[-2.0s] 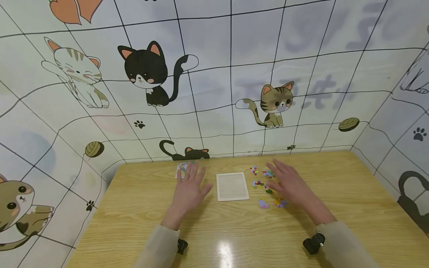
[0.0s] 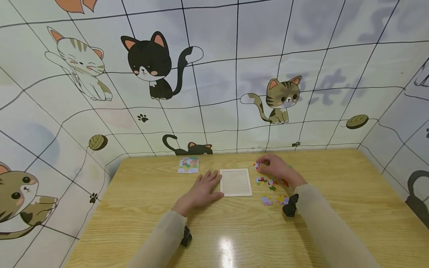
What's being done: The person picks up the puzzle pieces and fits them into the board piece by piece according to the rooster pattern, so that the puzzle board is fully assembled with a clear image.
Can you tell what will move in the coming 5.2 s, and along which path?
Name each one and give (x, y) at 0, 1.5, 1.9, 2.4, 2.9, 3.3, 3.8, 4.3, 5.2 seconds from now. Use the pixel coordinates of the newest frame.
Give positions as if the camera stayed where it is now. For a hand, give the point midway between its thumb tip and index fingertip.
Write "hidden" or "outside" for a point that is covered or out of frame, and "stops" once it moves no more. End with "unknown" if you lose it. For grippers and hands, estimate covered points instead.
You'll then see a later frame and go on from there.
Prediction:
red, yellow and lilac puzzle piece: (257, 167) (237, 171) (229, 173) stops
right hand: (260, 167) (240, 169) (233, 171) (230, 174) (229, 174) (229, 177) (229, 177) (229, 177) (265, 164)

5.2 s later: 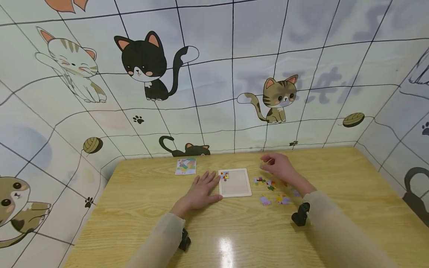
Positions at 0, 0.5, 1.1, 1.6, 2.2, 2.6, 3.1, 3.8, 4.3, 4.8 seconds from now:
light blue puzzle piece: (269, 170) (269, 170) (270, 169) (266, 170) (243, 170) (237, 172) (232, 174) stops
right hand: (263, 164) (271, 168) (271, 170) (268, 169) (246, 169) (240, 170) (236, 172) (234, 173) stops

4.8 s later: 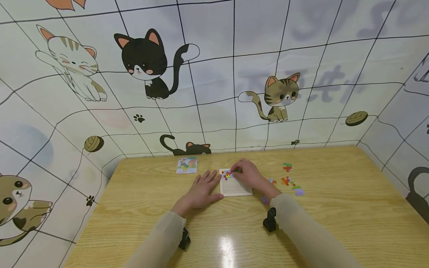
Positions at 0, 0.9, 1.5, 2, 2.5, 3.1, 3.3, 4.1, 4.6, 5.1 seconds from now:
green and orange puzzle piece: (288, 167) (288, 167) (288, 167) (288, 167) (288, 167) (288, 166) (288, 166) (282, 166) (254, 167) (243, 173)
right hand: (234, 174) (234, 174) (234, 174) (261, 163) (285, 162) (290, 166) (291, 167) (284, 165) (259, 167) (246, 171)

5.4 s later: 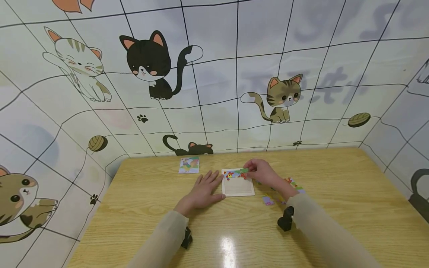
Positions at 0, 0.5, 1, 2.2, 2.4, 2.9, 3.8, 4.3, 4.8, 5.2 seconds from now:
right hand: (247, 171) (247, 172) (246, 173) (257, 168) (263, 168) (267, 177) (267, 180) (268, 179) (267, 177) (262, 176)

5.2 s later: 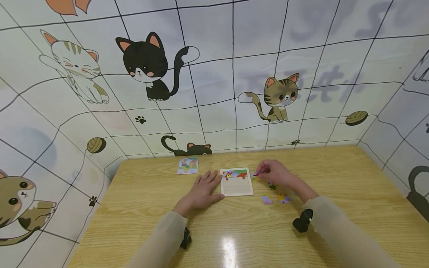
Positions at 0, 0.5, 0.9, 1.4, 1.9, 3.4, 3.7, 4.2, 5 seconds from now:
purple, red and green puzzle piece: (257, 174) (242, 178) (232, 179) (230, 181) stops
right hand: (260, 175) (246, 177) (237, 179) (234, 180) (232, 180) (229, 181) (229, 181) (229, 181) (251, 170)

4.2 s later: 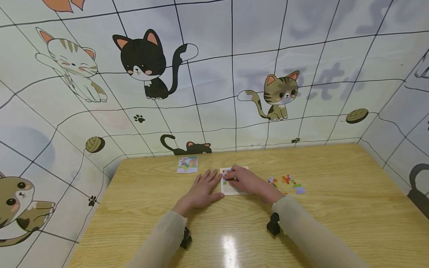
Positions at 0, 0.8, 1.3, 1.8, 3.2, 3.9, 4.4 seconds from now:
dark green multicolored puzzle piece: (273, 182) (273, 182) (273, 182) (273, 182) (270, 177) (244, 177) (236, 178)
right hand: (229, 180) (251, 169) (268, 171) (274, 179) (272, 175) (247, 173) (239, 175)

